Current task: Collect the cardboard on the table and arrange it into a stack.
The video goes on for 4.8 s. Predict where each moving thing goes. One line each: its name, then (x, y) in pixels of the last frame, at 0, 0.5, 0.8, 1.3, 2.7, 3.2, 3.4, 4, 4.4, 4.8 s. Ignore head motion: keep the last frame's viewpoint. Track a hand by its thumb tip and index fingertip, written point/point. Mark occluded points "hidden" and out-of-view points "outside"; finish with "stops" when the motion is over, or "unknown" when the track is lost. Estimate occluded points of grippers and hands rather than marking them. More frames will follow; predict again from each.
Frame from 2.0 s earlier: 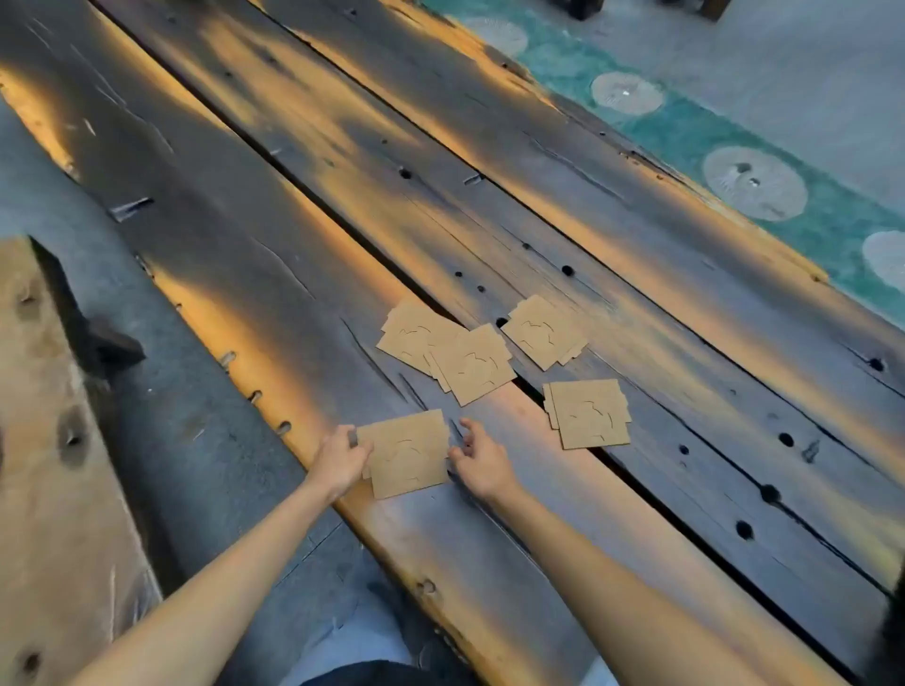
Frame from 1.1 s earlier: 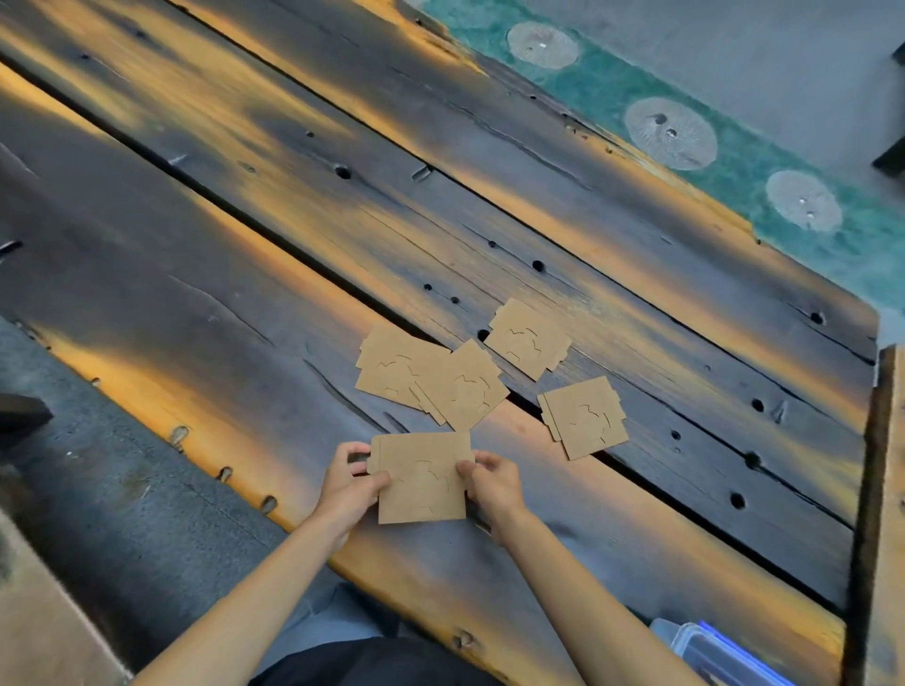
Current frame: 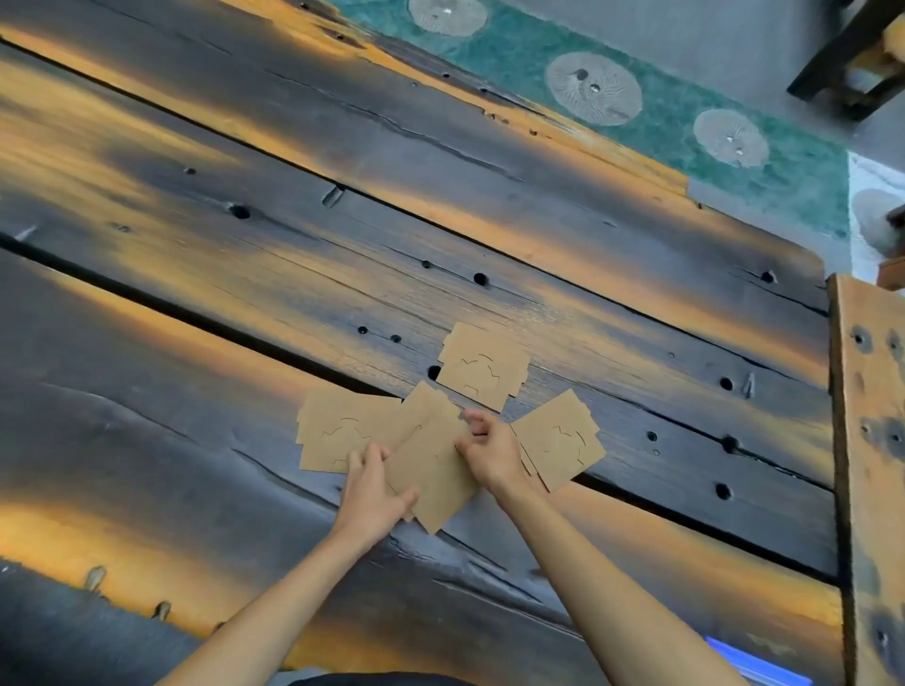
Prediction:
brown die-cut cardboard piece: (431, 470) (419, 438) (421, 441) (426, 446) (379, 468) (389, 468) (390, 465) (401, 444) (441, 399) (482, 369)
left hand: (419, 489)/(390, 459) (413, 464)/(377, 443) (417, 467)/(384, 438) (420, 475)/(385, 445) (337, 464)/(326, 441) (342, 472)/(337, 444) (340, 474)/(337, 447) (353, 449)/(350, 421) (401, 393)/(400, 371) (442, 355)/(445, 334)
right hand: (460, 442)/(460, 418) (444, 409)/(442, 386) (441, 410)/(442, 388) (436, 412)/(442, 395) (421, 455)/(427, 435) (431, 457)/(437, 433) (430, 451)/(438, 434) (450, 441)/(449, 423) (490, 407)/(494, 391) (524, 377)/(532, 366)

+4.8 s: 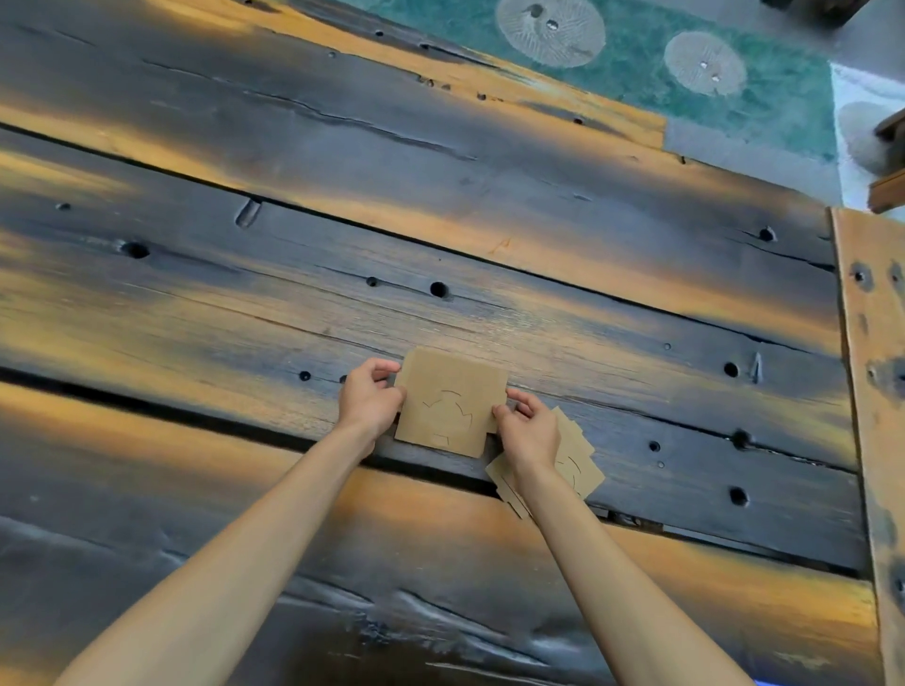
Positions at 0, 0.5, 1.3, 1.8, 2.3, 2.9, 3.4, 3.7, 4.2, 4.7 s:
brown die-cut cardboard piece: (450, 403) (456, 402) (453, 419) (478, 445) (529, 477) (548, 472) (526, 478) (522, 500) (501, 575) (472, 604)
left hand: (399, 394)/(399, 369) (408, 395)/(404, 370) (399, 417)/(400, 385) (426, 435)/(421, 408) (487, 498)/(476, 476) (521, 504)/(510, 485) (489, 504)/(467, 468) (475, 521)/(472, 485) (442, 581)/(442, 561) (405, 620)/(415, 603)
right hand: (499, 406)/(508, 389) (508, 403)/(517, 387) (506, 415)/(514, 396) (531, 444)/(538, 425) (578, 448)/(574, 433) (589, 436)/(579, 428) (571, 446)/(568, 440) (569, 475)/(563, 473) (546, 544)/(539, 545) (532, 586)/(512, 590)

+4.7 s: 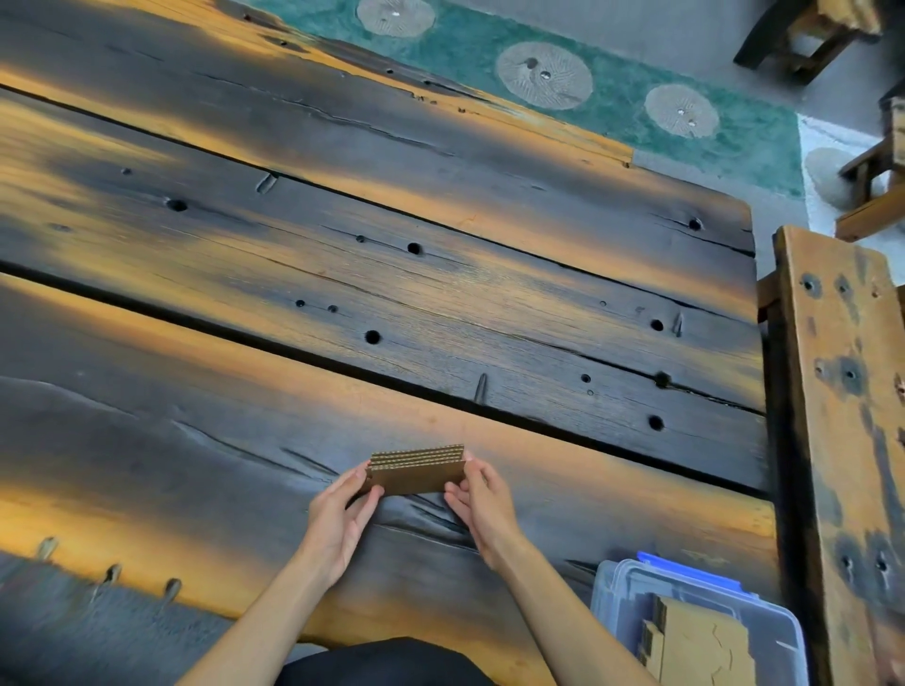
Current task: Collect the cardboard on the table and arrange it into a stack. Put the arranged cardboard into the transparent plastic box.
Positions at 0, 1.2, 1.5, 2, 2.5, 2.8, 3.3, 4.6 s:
brown die-cut cardboard piece: (417, 470) (419, 476) (420, 481) (420, 483) (421, 502) (422, 512) (464, 466) (651, 564)
left hand: (362, 476)/(372, 467) (365, 473)/(388, 472) (368, 475)/(387, 478) (369, 475)/(387, 475) (377, 480)/(388, 493) (385, 503)/(394, 503) (419, 468)/(400, 452) (620, 551)/(625, 536)
right hand: (466, 457)/(452, 466) (471, 468)/(451, 477) (471, 470)/(450, 480) (471, 472)/(451, 479) (469, 485)/(453, 491) (456, 505)/(458, 504) (496, 486)/(511, 473) (703, 578)/(681, 564)

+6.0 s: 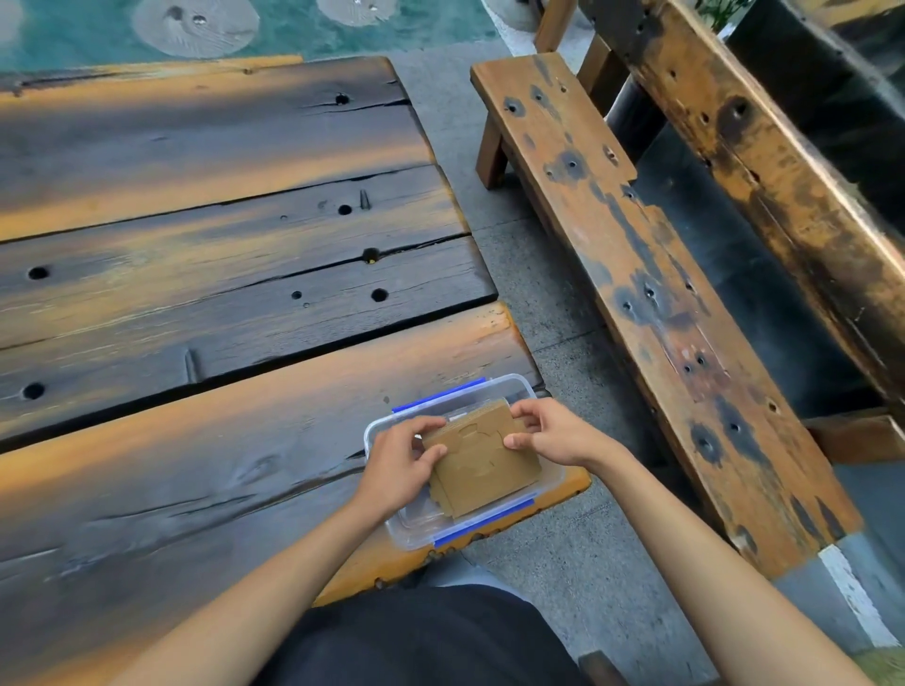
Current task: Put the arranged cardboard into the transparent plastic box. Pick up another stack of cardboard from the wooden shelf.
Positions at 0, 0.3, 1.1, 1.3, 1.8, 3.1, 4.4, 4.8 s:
brown die-cut cardboard piece: (481, 458) (485, 463) (487, 463) (488, 466) (494, 467) (494, 475) (493, 484) (493, 484)
left hand: (444, 445)/(447, 421) (454, 444)/(452, 419) (450, 454)/(438, 420) (458, 464)/(434, 413) (473, 443)/(442, 414) (462, 466)/(450, 434) (461, 553)/(474, 475) (516, 683)/(551, 597)
right hand: (506, 443)/(506, 418) (510, 449)/(511, 436) (509, 414)/(483, 395) (513, 412)/(488, 402) (499, 412)/(489, 409) (474, 462)/(478, 420) (529, 579)/(565, 522) outside

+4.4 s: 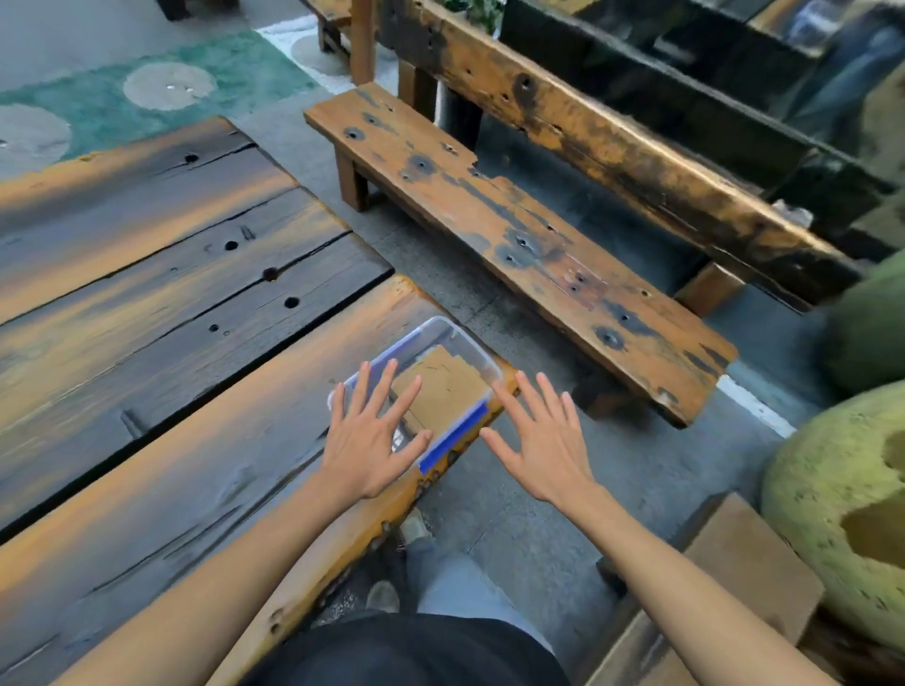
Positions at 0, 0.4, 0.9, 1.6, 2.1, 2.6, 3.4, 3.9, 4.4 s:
left hand: (428, 428)/(417, 377) (505, 496)/(508, 433) (627, 568)/(638, 502) outside/(904, 670) outside unknown
right hand: (487, 429)/(499, 384) (560, 524)/(586, 473) (684, 624)/(722, 582) outside outside unknown

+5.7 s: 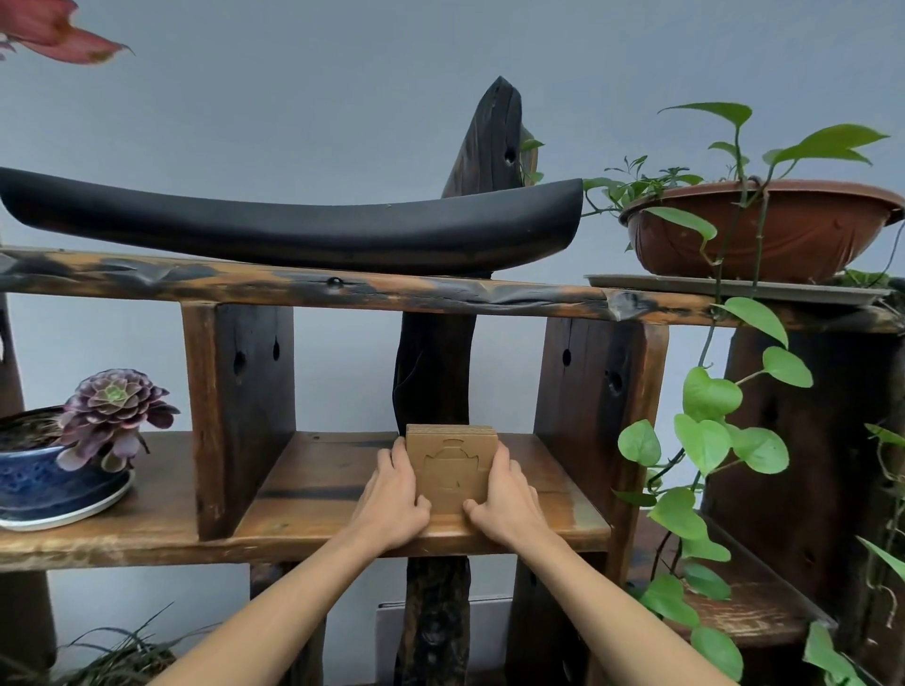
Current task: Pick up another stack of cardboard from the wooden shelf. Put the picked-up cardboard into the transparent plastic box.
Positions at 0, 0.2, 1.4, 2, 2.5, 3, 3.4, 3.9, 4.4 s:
stack of brown cardboard: (451, 468) (453, 465) (446, 469) (453, 480) (505, 559) outside outside outside outside
left hand: (428, 493)/(405, 437) (424, 483)/(407, 439) (407, 484)/(404, 454) (412, 491)/(408, 475) (463, 570)/(464, 554) outside outside outside outside
right hand: (462, 501)/(495, 442) (466, 488)/(490, 443) (476, 481)/(487, 447) (490, 490)/(496, 475) (549, 579)/(548, 561) outside outside outside outside

